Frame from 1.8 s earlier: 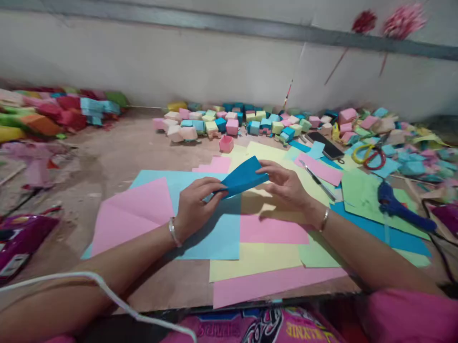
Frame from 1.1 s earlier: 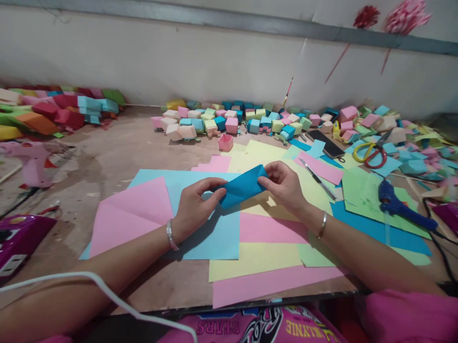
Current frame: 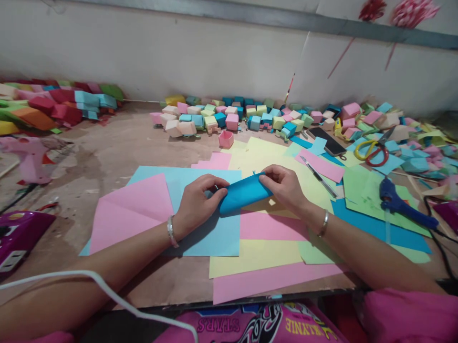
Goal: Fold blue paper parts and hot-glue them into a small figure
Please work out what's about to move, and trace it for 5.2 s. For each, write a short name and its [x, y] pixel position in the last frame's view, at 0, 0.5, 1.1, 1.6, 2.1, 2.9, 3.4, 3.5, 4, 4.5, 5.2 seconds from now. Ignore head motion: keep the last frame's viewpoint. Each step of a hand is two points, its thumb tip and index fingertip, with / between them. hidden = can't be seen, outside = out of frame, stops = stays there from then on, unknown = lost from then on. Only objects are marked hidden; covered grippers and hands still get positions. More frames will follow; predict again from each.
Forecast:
left hand: [226, 190]/[228, 189] [224, 191]/[229, 192] [226, 193]/[232, 194] [226, 193]/[233, 196] [225, 193]/[233, 196] [243, 202]/[250, 189] [245, 209]/[251, 189] [244, 208]/[250, 189] [244, 206]/[251, 189] [253, 204]/[250, 187] [215, 215]/[214, 179]
right hand: [262, 178]/[263, 180] [263, 181]/[262, 185] [261, 185]/[261, 190] [261, 185]/[261, 191] [260, 189]/[254, 191] [259, 186]/[256, 188] [254, 213]/[252, 214] [263, 219]/[260, 222] [265, 223]/[263, 226] [265, 224]/[266, 230] [267, 224]/[269, 235]

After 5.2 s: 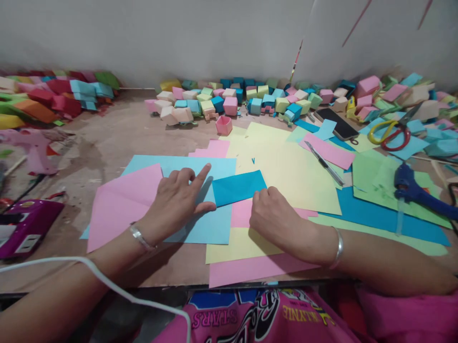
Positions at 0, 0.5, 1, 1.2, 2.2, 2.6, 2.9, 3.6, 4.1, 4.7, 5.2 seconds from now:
small dark blue paper square: [240, 188] [240, 188] [232, 172] [252, 148] [237, 165] [234, 163] [246, 164] [257, 156] [258, 163] [256, 177] [255, 179]
left hand: [212, 204]/[209, 167] [228, 197]/[229, 169] [221, 166]/[222, 167] [236, 141]/[228, 135] [251, 151]/[246, 151] [240, 149]/[244, 151] [242, 165]/[245, 154] [242, 148]/[251, 151] [253, 163]/[251, 158] [250, 171]/[251, 171] [242, 171]/[247, 171]
right hand: [265, 213]/[266, 224] [263, 205]/[261, 212] [249, 177]/[250, 185] [262, 156]/[268, 171] [254, 170]/[247, 159] [253, 170]/[238, 168] [268, 169]/[258, 173] [276, 159]/[287, 170] [277, 159]/[280, 140] [274, 164]/[272, 169] [272, 169]/[272, 171]

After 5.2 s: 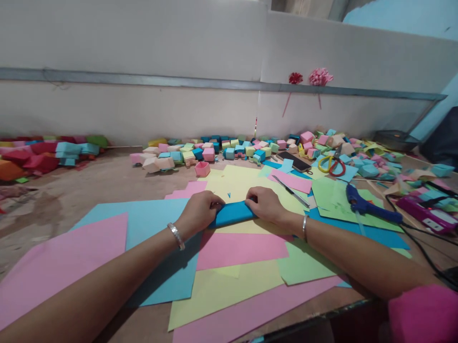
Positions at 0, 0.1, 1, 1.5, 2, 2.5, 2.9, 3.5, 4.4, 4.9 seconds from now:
left hand: [220, 206]/[225, 206] [219, 205]/[225, 205] [233, 210]/[238, 208] [231, 211]/[234, 214] [232, 213]/[232, 216] [234, 213]/[236, 213] [237, 217]/[237, 210] [235, 216]/[240, 197] [236, 216]/[238, 196] [237, 218]/[237, 206]
right hand: [248, 201]/[248, 204] [248, 202]/[248, 205] [248, 201]/[248, 204] [244, 205]/[243, 215] [247, 217]/[249, 224] [271, 228]/[274, 236] [257, 229]/[258, 235] [249, 203]/[248, 200] unknown

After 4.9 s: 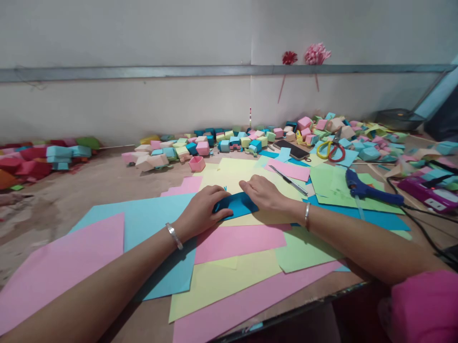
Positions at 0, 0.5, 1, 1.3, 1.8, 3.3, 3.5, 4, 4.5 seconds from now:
small dark blue paper square: [235, 205] [233, 202] [230, 204] [231, 205] [229, 211] [229, 212] [237, 207] [232, 210] [226, 182]
left hand: [233, 211]/[232, 199] [230, 209]/[231, 192] [222, 193]/[224, 198] [223, 196]/[225, 199] [227, 202]/[235, 202] [230, 222]/[233, 209] [230, 223]/[232, 207] [230, 223]/[232, 207] [211, 191]/[194, 166]
right hand: [243, 188]/[248, 194] [240, 174]/[247, 193] [244, 187]/[250, 194] [244, 185]/[248, 194] [251, 206]/[244, 199] [244, 206]/[240, 206] [243, 234]/[240, 240] [253, 203]/[248, 202] [244, 186]/[243, 191]

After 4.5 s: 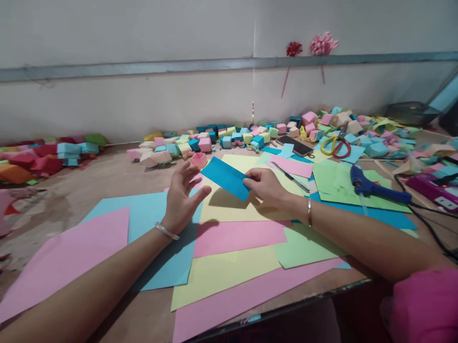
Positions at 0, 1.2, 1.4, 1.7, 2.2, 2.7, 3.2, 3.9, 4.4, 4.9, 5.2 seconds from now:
small dark blue paper square: [227, 178] [218, 191] [220, 189] [216, 189] [219, 187] [225, 192] stops
left hand: [211, 187]/[195, 162] [198, 183]/[199, 174] [208, 186]/[201, 170] [210, 190]/[198, 170] [209, 189]/[199, 171] [213, 197]/[215, 183] [213, 227]/[216, 234] [212, 236]/[216, 243] [210, 236]/[215, 244] [227, 226]/[229, 217] [228, 230]/[225, 223]
right hand: [245, 182]/[243, 187] [250, 182]/[244, 186] [252, 181]/[245, 184] [242, 191]/[230, 189] [235, 203]/[234, 204] [235, 202]/[242, 205] [238, 197]/[244, 201] [235, 200]/[245, 201] [234, 199]/[244, 200] [235, 198]/[245, 200] [236, 198]/[242, 198]

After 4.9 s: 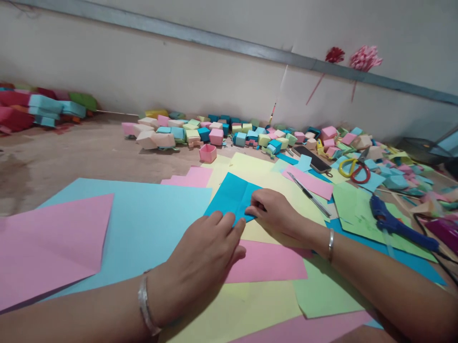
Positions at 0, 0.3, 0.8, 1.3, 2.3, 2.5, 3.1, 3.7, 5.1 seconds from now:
left hand: [238, 244]/[241, 231] [238, 248]/[234, 238] [238, 250]/[235, 239] [234, 246]/[223, 251] [238, 245]/[231, 235] [239, 248]/[231, 232] [238, 247]/[233, 237] [239, 251]/[232, 239] [241, 234]/[241, 234]
right hand: [248, 208]/[259, 212] [249, 208]/[256, 209] [253, 215]/[264, 208] [266, 211]/[266, 212] [257, 209]/[253, 210] [256, 224]/[254, 220] [244, 208]/[257, 210] [242, 211]/[259, 208] [245, 205]/[255, 201]

